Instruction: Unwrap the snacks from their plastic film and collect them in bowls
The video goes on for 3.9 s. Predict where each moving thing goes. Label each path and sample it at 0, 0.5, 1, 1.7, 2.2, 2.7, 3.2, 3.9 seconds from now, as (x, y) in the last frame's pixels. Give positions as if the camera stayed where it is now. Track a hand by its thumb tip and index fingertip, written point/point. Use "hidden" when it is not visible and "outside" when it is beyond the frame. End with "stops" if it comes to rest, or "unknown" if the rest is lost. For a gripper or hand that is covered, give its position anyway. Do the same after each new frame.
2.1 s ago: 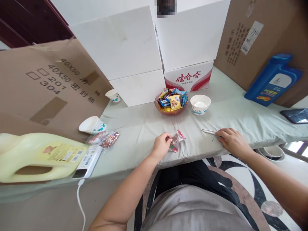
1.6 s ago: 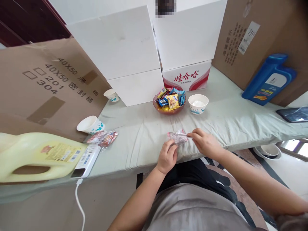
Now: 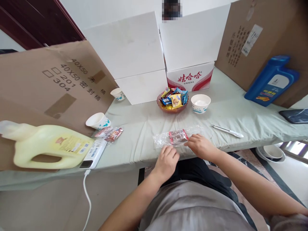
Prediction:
small red-edged snack packet: (178, 136) (180, 138) (180, 137) (159, 93) stops
clear plastic film: (173, 140) (176, 145) (179, 144) (176, 141) (177, 141) (175, 141) (178, 138) (176, 138)
left hand: (177, 156)/(178, 159) (190, 158)/(195, 156) (176, 139)/(179, 132) (160, 94)/(157, 94) (181, 133)/(180, 131) (169, 134)/(171, 130) (163, 136)/(162, 129) (157, 152)/(154, 153)
right hand: (189, 147)/(185, 147) (194, 140)/(192, 139) (185, 132)/(183, 124) (183, 133)/(182, 127) (181, 136)/(183, 124) (180, 135)/(181, 126) (192, 128)/(194, 122) (202, 149)/(197, 147)

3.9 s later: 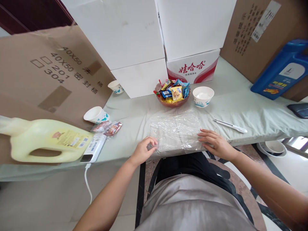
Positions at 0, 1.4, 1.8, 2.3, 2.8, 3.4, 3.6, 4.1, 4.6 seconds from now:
clear plastic film: (176, 132) (172, 132) (172, 132) (172, 133) (175, 138) (174, 132) (174, 132) (176, 132) (185, 150)
left hand: (156, 146)/(153, 147) (151, 126)/(147, 121) (171, 137)/(172, 128) (165, 141)/(163, 128) (154, 154)/(158, 149) (152, 132)/(151, 128) (151, 131)/(148, 126) (170, 141)/(167, 129) (177, 141)/(176, 130)
right hand: (203, 144)/(198, 142) (191, 121)/(192, 123) (192, 120)/(194, 121) (179, 139)/(178, 125) (203, 147)/(197, 144) (196, 126)/(196, 126) (196, 125)/(197, 123) (186, 147)/(186, 128) (202, 165)/(196, 166)

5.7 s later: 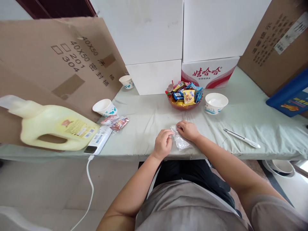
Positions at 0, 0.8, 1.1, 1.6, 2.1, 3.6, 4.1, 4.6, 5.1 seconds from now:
clear plastic film: (180, 138) (183, 145) (183, 146) (180, 139) (184, 137) (212, 102) hidden hidden hidden
reddish-brown snack packet: (109, 120) (109, 120) (109, 120) (109, 120) (109, 120) (109, 120) (108, 120) (182, 136) (182, 137)
clear plastic film: (108, 121) (108, 121) (108, 121) (108, 121) (108, 121) (108, 121) (108, 121) (182, 143) (183, 143)
left hand: (169, 137)/(175, 135) (180, 139)/(184, 136) (182, 144)/(185, 134) (176, 139)/(180, 127) (180, 141)/(180, 134) (168, 135)/(171, 131) (107, 116)/(106, 112) (178, 130)/(180, 126) (174, 152)/(186, 144)
right hand: (178, 128)/(177, 127) (191, 161)/(184, 152) (188, 155)/(184, 155) (183, 132)/(184, 133) (192, 128)/(193, 127) (213, 98)/(214, 97) (232, 139)/(229, 133) (234, 138)/(230, 134) (233, 136)/(228, 133)

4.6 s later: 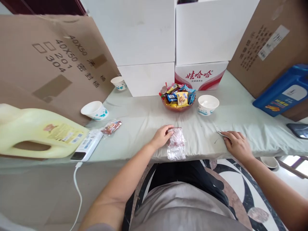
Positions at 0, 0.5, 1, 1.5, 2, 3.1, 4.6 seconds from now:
reddish-brown snack packet: (176, 137) (176, 138) (176, 139) (176, 141) (174, 142) (183, 145) (174, 88)
clear plastic film: (176, 144) (177, 144) (177, 140) (178, 141) (175, 142) (185, 148) (172, 147)
slim silver and white craft knife: (229, 137) (228, 137) (209, 138) (210, 145) (222, 140) stops
left hand: (173, 132)/(174, 128) (169, 154)/(180, 145) (172, 137)/(171, 134) (173, 142)/(177, 137) (171, 138)/(170, 139) (169, 150)/(173, 150) (175, 90)/(171, 84)
right hand: (225, 137)/(222, 133) (224, 136)/(220, 132) (206, 138)/(199, 133) (208, 144)/(199, 140) (183, 151)/(176, 148) (201, 146)/(196, 145) (197, 143)/(191, 135)

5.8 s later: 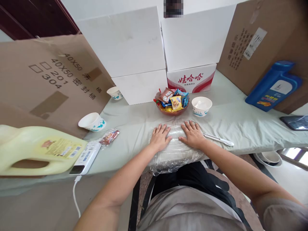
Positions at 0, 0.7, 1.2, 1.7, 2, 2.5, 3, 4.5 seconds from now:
clear plastic film: (176, 149) (177, 145) (175, 145) (175, 142) (174, 142) (174, 143) (177, 143) (167, 142)
left hand: (171, 136)/(170, 128) (158, 174)/(165, 168) (148, 148)/(150, 149) (155, 137)/(151, 134) (150, 139)/(149, 133) (149, 139)/(148, 134) (165, 143)/(167, 139) (158, 139)/(157, 132)
right hand: (178, 138)/(181, 125) (201, 172)/(188, 156) (201, 148)/(196, 146) (194, 137)/(196, 128) (197, 136)/(193, 133) (198, 138)/(192, 130) (194, 138)/(190, 132) (177, 145)/(176, 134)

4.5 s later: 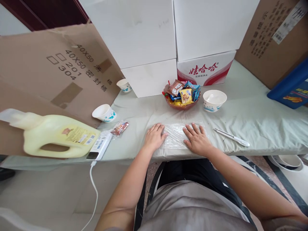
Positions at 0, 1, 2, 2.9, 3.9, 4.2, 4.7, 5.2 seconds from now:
clear plastic film: (175, 137) (183, 143) (181, 137) (186, 154) (179, 136) (177, 133) (182, 140) (179, 135)
left hand: (166, 133)/(165, 126) (158, 155)/(162, 155) (182, 145)/(179, 132) (185, 150)/(188, 145) (177, 133)/(178, 133) (175, 132)/(179, 129) (177, 136)/(183, 133) (178, 136)/(181, 128)
right hand: (185, 140)/(184, 129) (210, 153)/(206, 153) (181, 150)/(180, 132) (203, 177)/(196, 181) (178, 122)/(175, 119) (174, 140)/(171, 131) (187, 156)/(182, 146) (181, 140)/(178, 141)

